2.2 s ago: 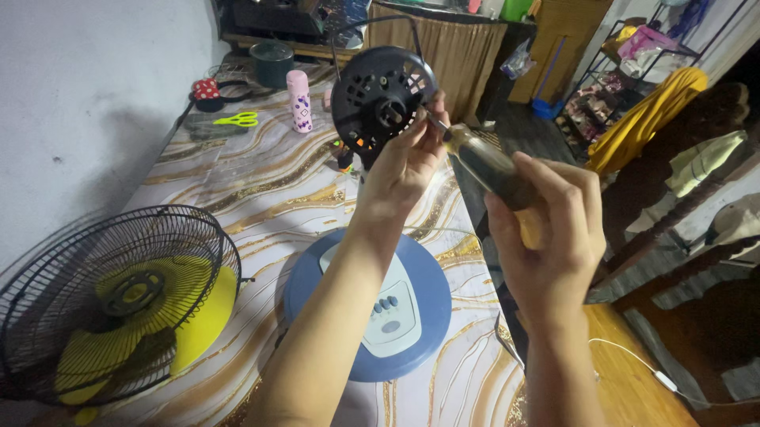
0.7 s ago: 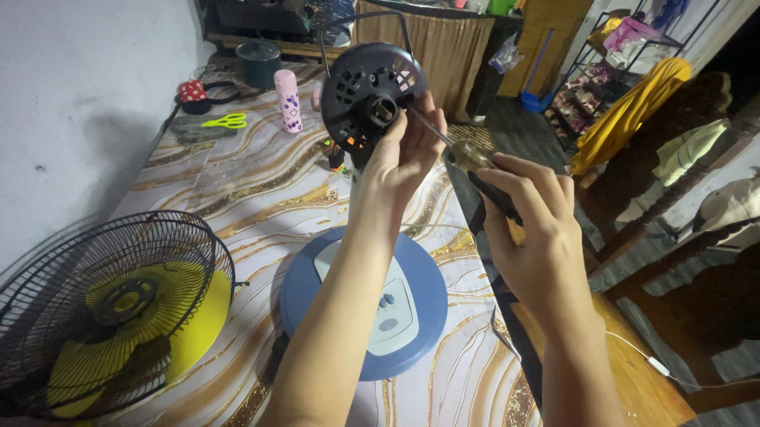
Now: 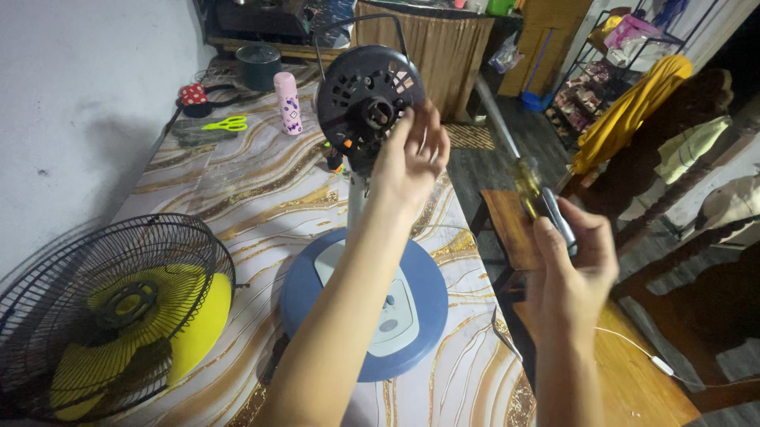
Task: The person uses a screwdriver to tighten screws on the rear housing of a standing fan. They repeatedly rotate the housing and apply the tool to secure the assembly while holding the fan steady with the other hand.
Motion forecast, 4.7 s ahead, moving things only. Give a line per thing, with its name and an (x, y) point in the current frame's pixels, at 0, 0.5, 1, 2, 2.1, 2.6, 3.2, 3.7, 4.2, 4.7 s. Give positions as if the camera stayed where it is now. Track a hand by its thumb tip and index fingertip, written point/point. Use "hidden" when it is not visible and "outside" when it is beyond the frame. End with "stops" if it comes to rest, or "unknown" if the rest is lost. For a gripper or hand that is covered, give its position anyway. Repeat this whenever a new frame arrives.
screwdriver with yellow and black handle: (528, 184) (472, 101) (432, 84) hidden hidden hidden hidden hidden hidden hidden
left hand: (407, 110)/(417, 106) (349, 134)/(296, 106) (343, 120)/(318, 95) (337, 118)/(315, 96) (338, 116)/(314, 92) (340, 123)/(312, 95) (339, 116)/(311, 74) (393, 148)/(393, 140) (389, 124)/(394, 112) (384, 130)/(390, 123)
right hand: (545, 224)/(558, 215) (436, 136)/(440, 118) (406, 107)/(407, 101) (404, 107)/(397, 104) (405, 111)/(398, 108) (410, 109)/(393, 107) (405, 112)/(396, 110) (404, 113)/(395, 111) stops

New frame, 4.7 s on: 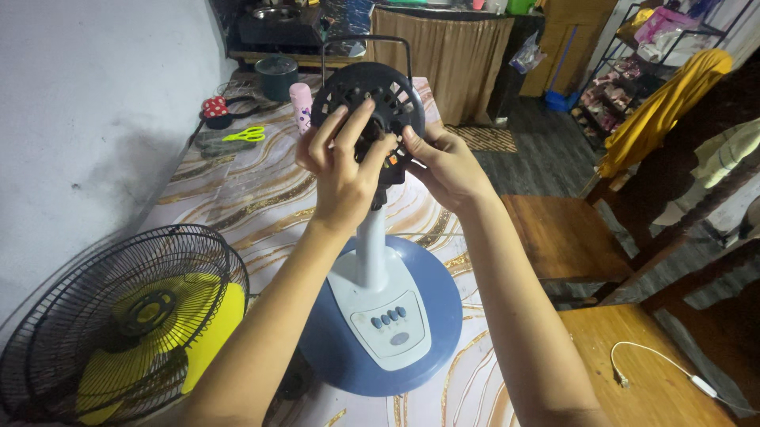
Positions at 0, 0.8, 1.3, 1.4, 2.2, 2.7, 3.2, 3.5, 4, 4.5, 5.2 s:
left hand: (387, 144)/(393, 138) (339, 163)/(333, 159) (345, 164)/(338, 161) (345, 164)/(339, 162) (342, 159)/(337, 156) (343, 158)/(337, 156) (346, 161)/(340, 159) (349, 157)/(342, 153) (343, 149)/(336, 151) (366, 163)/(360, 159) (369, 160)/(363, 157)
right hand: (412, 130)/(398, 127) (416, 134)/(410, 139) (421, 122)/(410, 125) (420, 122)/(410, 123) (421, 126)/(413, 132) (420, 126)/(413, 133) (421, 124)/(415, 130) (420, 125)/(416, 128) (420, 128)/(414, 130) stops

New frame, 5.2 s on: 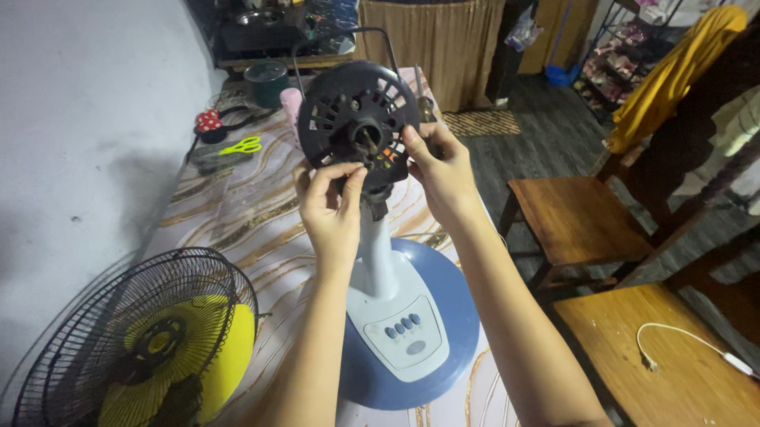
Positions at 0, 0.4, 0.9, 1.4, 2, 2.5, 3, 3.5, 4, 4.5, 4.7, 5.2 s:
screwdriver with yellow and black handle: (426, 108) (425, 110) (429, 108) (427, 108) (427, 107) (431, 103) (441, 112) (467, 239) (444, 245) (441, 239) stops
left hand: (362, 174)/(355, 171) (327, 160)/(323, 158) (322, 160)/(324, 152) (329, 180)/(330, 166) (333, 173)/(331, 161) (355, 171)/(351, 166) (350, 165)/(347, 163) (362, 164)/(355, 159) (357, 167)/(352, 160) stops
right hand: (410, 132)/(406, 138) (410, 131)/(407, 137) (411, 132)/(408, 137) (410, 131)/(408, 137) (407, 131)/(409, 140) (409, 127)/(407, 134) (417, 138)/(419, 127) (477, 279)/(489, 244) (457, 286)/(462, 243) (454, 278)/(459, 237) stops

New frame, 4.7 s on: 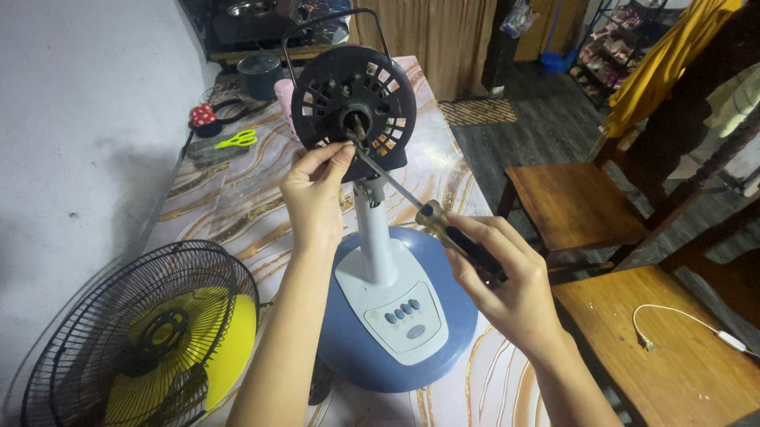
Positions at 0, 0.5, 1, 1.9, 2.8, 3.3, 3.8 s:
right hand: (448, 255)/(450, 215) (445, 255)/(446, 215) (441, 258)/(439, 219) (446, 265)/(448, 226) (446, 266)/(448, 227) (448, 265)/(449, 225) (451, 259)/(448, 231)

